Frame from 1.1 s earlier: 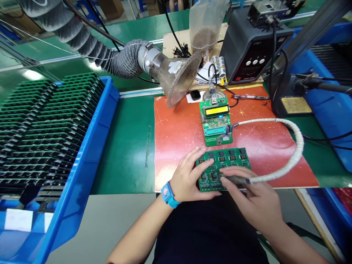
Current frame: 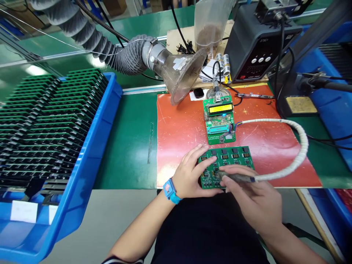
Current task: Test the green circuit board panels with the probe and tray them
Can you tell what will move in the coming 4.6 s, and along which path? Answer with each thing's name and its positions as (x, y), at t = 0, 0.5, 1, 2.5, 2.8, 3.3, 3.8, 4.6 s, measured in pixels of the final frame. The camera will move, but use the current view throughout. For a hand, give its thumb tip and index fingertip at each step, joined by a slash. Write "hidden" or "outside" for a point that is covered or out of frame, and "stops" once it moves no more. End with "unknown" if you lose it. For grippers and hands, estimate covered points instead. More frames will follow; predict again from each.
test probe with white wrapped cable: (242, 177) (230, 179) (229, 180) (230, 179) (230, 179) (230, 180) (230, 179) (281, 170)
green circuit board panel: (226, 167) (226, 167) (226, 167) (226, 167) (226, 167) (226, 167) (227, 168) (172, 142)
left hand: (222, 192)/(219, 158) (219, 188)/(218, 159) (219, 188)/(218, 159) (219, 187)/(219, 159) (219, 188)/(218, 159) (218, 188)/(217, 158) (219, 185)/(217, 159) (172, 159)/(161, 136)
right hand: (226, 178)/(224, 172) (217, 176)/(215, 173) (218, 177)/(216, 174) (218, 177)/(217, 174) (218, 177)/(217, 174) (218, 177)/(217, 174) (219, 176)/(216, 173) (265, 170)/(262, 165)

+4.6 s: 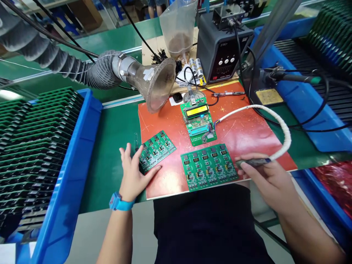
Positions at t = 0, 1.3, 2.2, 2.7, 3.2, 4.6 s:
left hand: (159, 167)/(144, 146) (200, 197)/(195, 170) (200, 195)/(197, 172) (199, 197)/(191, 176) stops

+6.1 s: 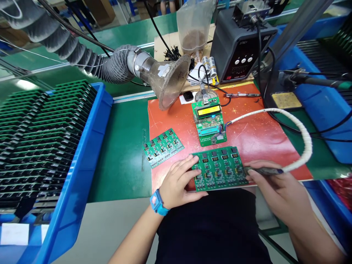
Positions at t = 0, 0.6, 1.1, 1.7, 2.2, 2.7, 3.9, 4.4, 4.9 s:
test probe with white wrapped cable: (266, 171) (261, 172) (250, 171) (252, 172) (252, 172) (251, 171) (251, 171) (254, 171) (243, 173)
left hand: (207, 196)/(201, 172) (207, 196)/(201, 172) (207, 196)/(201, 171) (207, 196)/(201, 172) (207, 196)/(201, 171) (212, 202)/(207, 171) (218, 194)/(206, 159) stops
right hand: (250, 171)/(249, 167) (248, 173)/(245, 169) (239, 172)/(237, 168) (240, 173)/(237, 169) (240, 173)/(237, 169) (240, 173)/(237, 169) (240, 172)/(237, 168) (240, 173)/(239, 168) (230, 174)/(227, 169)

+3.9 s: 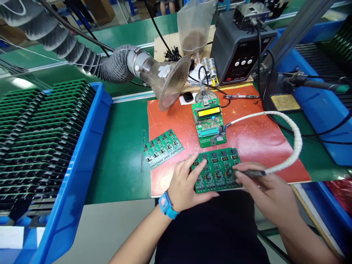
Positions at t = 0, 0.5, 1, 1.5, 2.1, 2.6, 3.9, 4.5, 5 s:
test probe with white wrapped cable: (251, 173) (254, 173) (243, 175) (240, 174) (240, 174) (240, 174) (240, 174) (241, 174) (230, 177)
right hand: (240, 174)/(237, 170) (240, 175)/(239, 170) (230, 175)/(228, 171) (228, 174)/(226, 172) (227, 174)/(226, 172) (228, 175)/(226, 171) (228, 174)/(225, 172) (228, 175)/(227, 172) (220, 178)/(218, 174)

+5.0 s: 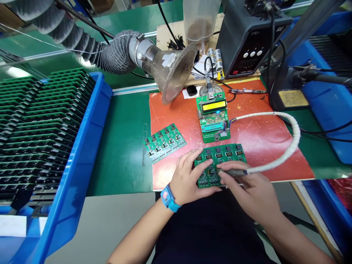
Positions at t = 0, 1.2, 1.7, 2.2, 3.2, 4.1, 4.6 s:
test probe with white wrapped cable: (234, 172) (234, 172) (233, 172) (233, 173) (233, 172) (238, 173) (223, 173)
left hand: (220, 190)/(212, 161) (220, 189)/(212, 161) (220, 190)/(212, 161) (220, 189)/(212, 161) (219, 190)/(212, 161) (222, 192)/(209, 152) unknown
right hand: (224, 173)/(221, 169) (223, 172)/(220, 170) (223, 172)/(220, 171) (222, 172)/(220, 170) (222, 172)/(220, 170) (224, 173)/(221, 170) (212, 173)/(209, 171)

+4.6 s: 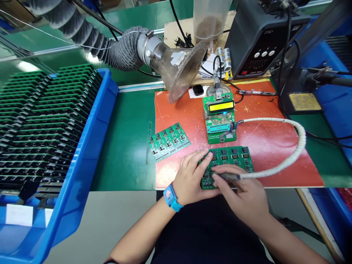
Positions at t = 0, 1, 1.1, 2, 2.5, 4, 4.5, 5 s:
green circuit board panel: (226, 168) (226, 168) (226, 168) (226, 168) (226, 168) (226, 168) (230, 171) (171, 141)

